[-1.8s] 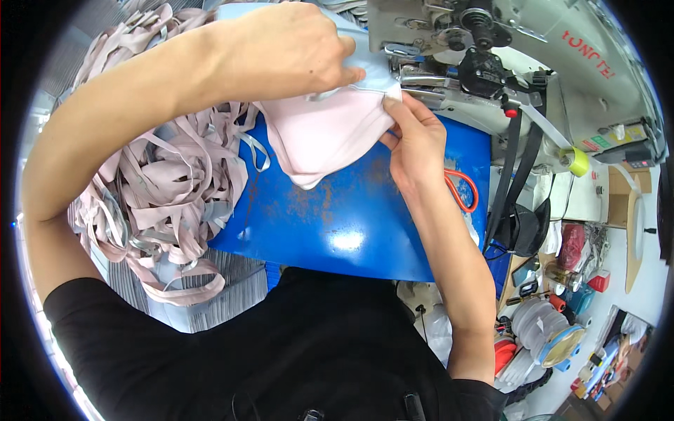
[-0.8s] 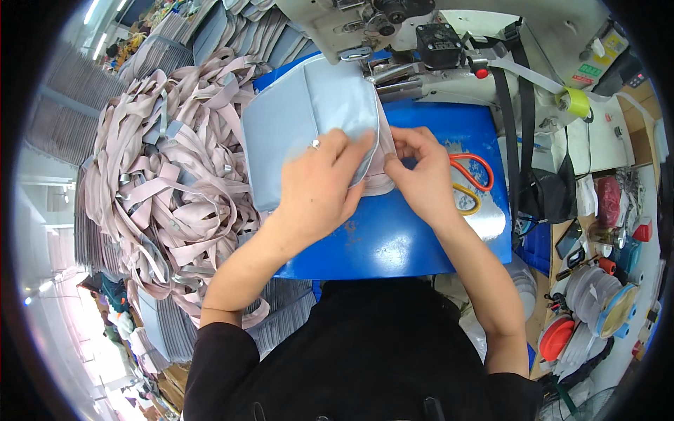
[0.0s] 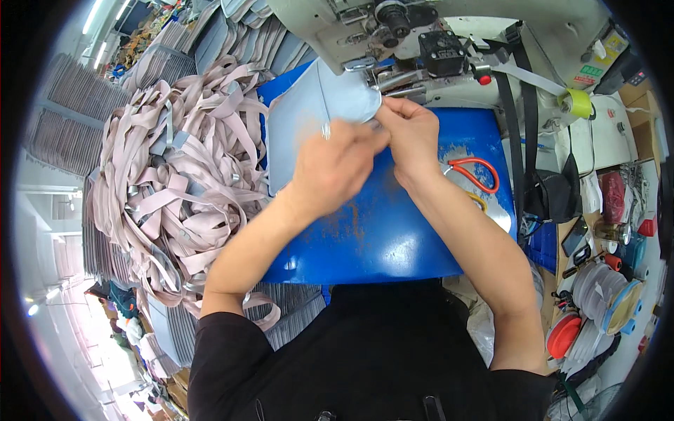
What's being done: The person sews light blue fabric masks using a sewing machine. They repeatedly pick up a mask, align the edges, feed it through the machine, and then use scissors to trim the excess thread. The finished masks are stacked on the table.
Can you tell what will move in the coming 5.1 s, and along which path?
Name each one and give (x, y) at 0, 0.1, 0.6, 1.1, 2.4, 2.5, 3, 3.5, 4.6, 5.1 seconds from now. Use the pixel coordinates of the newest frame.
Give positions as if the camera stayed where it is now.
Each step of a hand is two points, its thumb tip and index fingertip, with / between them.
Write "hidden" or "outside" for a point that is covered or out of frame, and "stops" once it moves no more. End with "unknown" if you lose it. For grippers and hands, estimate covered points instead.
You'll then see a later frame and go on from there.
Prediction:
light blue and pink fabric pouch: (316, 114) (318, 114) (339, 108) (317, 143) (347, 172) (343, 171) (321, 128) (314, 91) (255, 82) (288, 138)
left hand: (364, 156)/(383, 132) (363, 161)/(369, 129) (360, 159)/(393, 127) (304, 112)/(352, 95) (401, 235)/(415, 222) (402, 234)/(413, 226) (380, 178)/(394, 163) (349, 122)/(376, 92) (320, 119)/(336, 97) (370, 139)/(369, 123)
right hand: (373, 108)/(371, 103) (373, 102)/(373, 100) (378, 125)/(373, 107) (377, 120)/(373, 104) (414, 224)/(407, 205) (414, 219)/(406, 201) (389, 152)/(380, 142) (375, 105)/(373, 103) (373, 107)/(372, 104) (379, 108)/(376, 103)

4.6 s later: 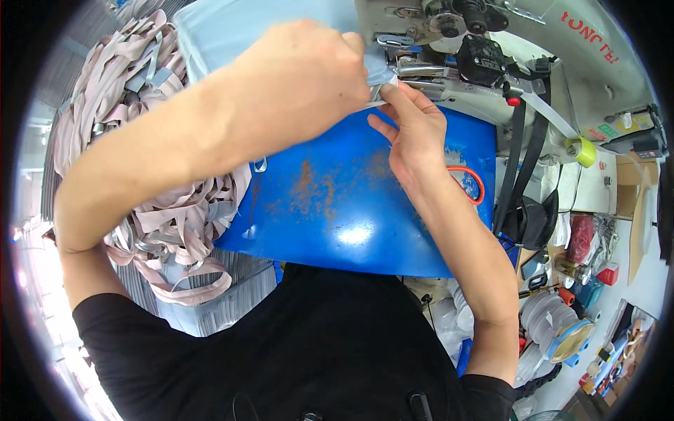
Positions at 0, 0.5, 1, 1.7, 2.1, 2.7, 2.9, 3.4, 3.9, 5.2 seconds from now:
light blue and pink fabric pouch: (269, 26) (286, 97) (330, 104) (295, 69) (331, 69) (286, 52) (270, 44) (270, 111) (347, 158) (324, 130)
left hand: (332, 85)/(356, 67) (376, 121)/(380, 104) (368, 137)/(386, 94) (375, 108)/(394, 90) (318, 100)/(363, 59) (344, 91)/(381, 83) (350, 81)/(379, 73) (372, 102)/(372, 87) (394, 104)/(390, 84) (260, 97)/(266, 81)
right hand: (386, 89)/(384, 85) (393, 92)/(389, 86) (388, 155)/(394, 127) (388, 96)/(382, 86) (380, 88)/(382, 84) (388, 101)/(390, 89) (388, 87)/(388, 86) (387, 84)/(387, 88) (397, 116)/(399, 106) (496, 97)/(473, 104)

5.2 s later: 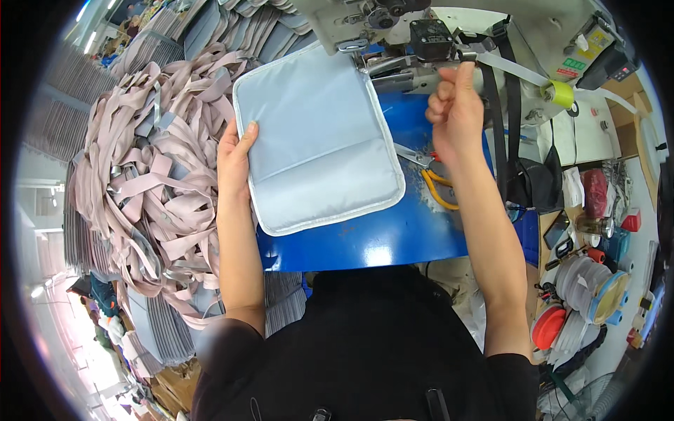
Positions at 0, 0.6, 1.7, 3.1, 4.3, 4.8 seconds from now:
light blue and pink fabric pouch: (318, 142) (312, 129) (302, 97) (259, 83) hidden hidden
red and yellow handled scissors: (430, 168) (430, 168) (430, 168) (401, 147) (412, 149) (413, 161)
left hand: (255, 124)/(258, 111) (262, 152)/(257, 132) (280, 141)/(267, 122) (256, 118)/(232, 103) (42, 178)/(43, 175) (77, 165)/(79, 167)
right hand: (457, 69)/(440, 82) (384, 125)/(370, 111) unknown

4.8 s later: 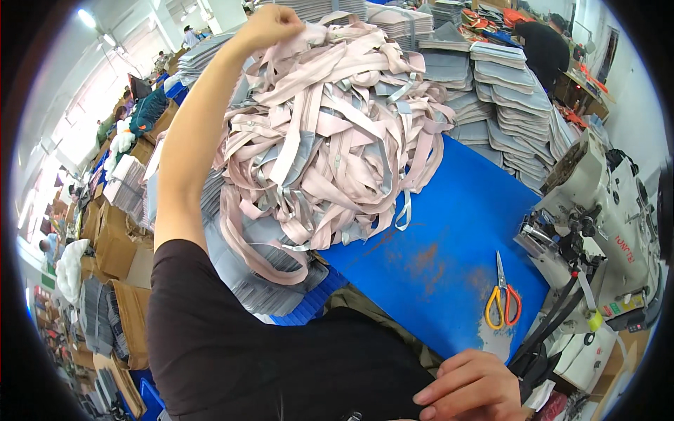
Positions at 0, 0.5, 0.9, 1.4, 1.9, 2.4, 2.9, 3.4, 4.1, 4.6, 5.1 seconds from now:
pink zipper strip: (263, 268) (263, 268) (275, 274) (384, 253) (458, 275) (438, 332) (438, 356) (466, 341) (482, 265) stops
light blue panel with mesh pocket: hidden hidden hidden hidden (252, 26) (414, 181) (456, 268) (435, 276) stops
left hand: (300, 29)/(294, 32) (266, 77)/(262, 72) (255, 252)/(258, 241) (453, 237)/(452, 208) (238, 38)/(229, 31) (357, 230)/(389, 221) (421, 308)/(460, 301) (458, 271)/(467, 251) (462, 243)/(460, 228) (468, 239)/(466, 226) (470, 233)/(465, 222)
right hand: outside (445, 318)/(453, 295) (401, 311)/(397, 296) (421, 236)/(441, 210) (474, 269)/(494, 249) (500, 256)/(491, 245) (495, 277)/(481, 280) (460, 272)/(462, 267) (463, 289)/(466, 289) stops

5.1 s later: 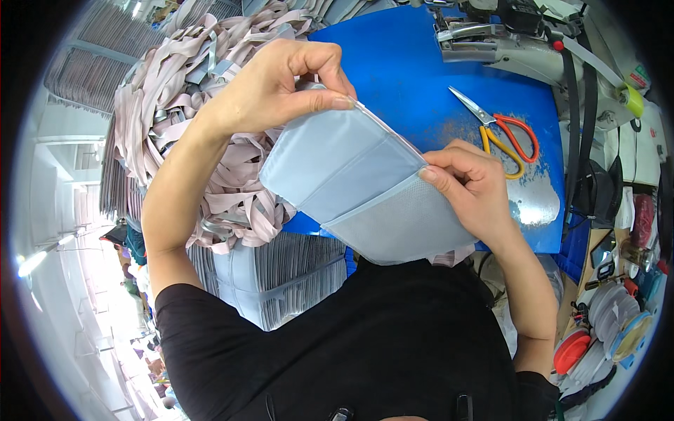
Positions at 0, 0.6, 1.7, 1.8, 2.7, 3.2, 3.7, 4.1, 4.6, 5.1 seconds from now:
pink zipper strip: (395, 137) (467, 239) (462, 187) (457, 186) (456, 150) (463, 140) (451, 105) (452, 122) (459, 136) (446, 130)
light blue panel with mesh pocket: (363, 187) (376, 132) (396, 91) (393, 87) (408, 72) (377, 33) (356, 7) (352, 72) (406, 89) (360, 42)
left hand: (348, 110)/(332, 104) (393, 30)/(381, 28) (427, 6)/outside (426, 4)/outside (386, 140)/(432, 97) (371, 90)/(437, 69) (383, 36)/(424, 28) (437, 70)/(444, 47) (387, 160)/(434, 108) (369, 85)/(437, 65)
right hand: (423, 174)/(422, 162) (443, 104)/(433, 102) (452, 52)/(446, 54) (450, 49)/(445, 51) (459, 88)/(449, 77) (453, 77)/(442, 62) (446, 61)/(439, 55) (446, 63)/(438, 52) (457, 101)/(446, 77) (454, 83)/(444, 66)

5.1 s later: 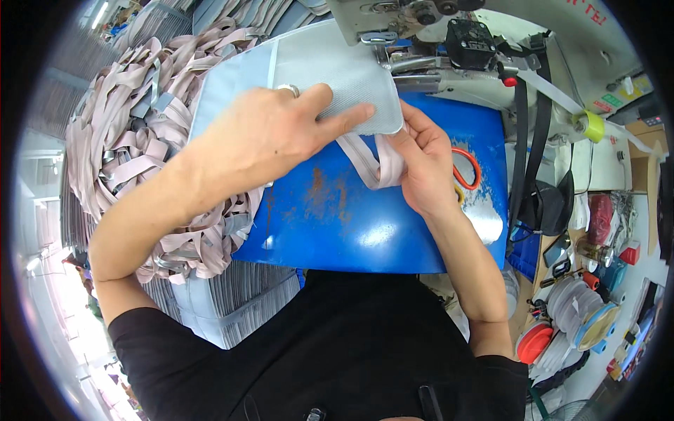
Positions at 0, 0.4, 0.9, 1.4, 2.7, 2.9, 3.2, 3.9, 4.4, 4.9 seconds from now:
pink zipper strip: (381, 168) (375, 136) (382, 160) (393, 116) (365, 137) (372, 148) (399, 176) (385, 113) (401, 136) (398, 115)
light blue panel with mesh pocket: (295, 82) (331, 40) (303, 143) (349, 157) (355, 58) (356, 57) (319, 134) (339, 107) (334, 122) (328, 88)
left hand: (301, 130)/(372, 108) (309, 79)/(362, 66) (368, 114)/(379, 91) (349, 226)/(379, 196) (321, 83)/(350, 63) (332, 92)/(360, 69) (384, 113)/(385, 91) (326, 152)/(341, 121) (367, 183)/(390, 168) (369, 136)/(400, 121)
right hand: (391, 122)/(383, 99) (383, 94)/(375, 87) (385, 96)/(379, 84) (388, 127)/(378, 108) (385, 91)/(378, 81) (385, 91)/(380, 81) (386, 101)/(382, 86) (367, 168)/(391, 163) (397, 164)/(396, 141) (391, 125)/(383, 118)

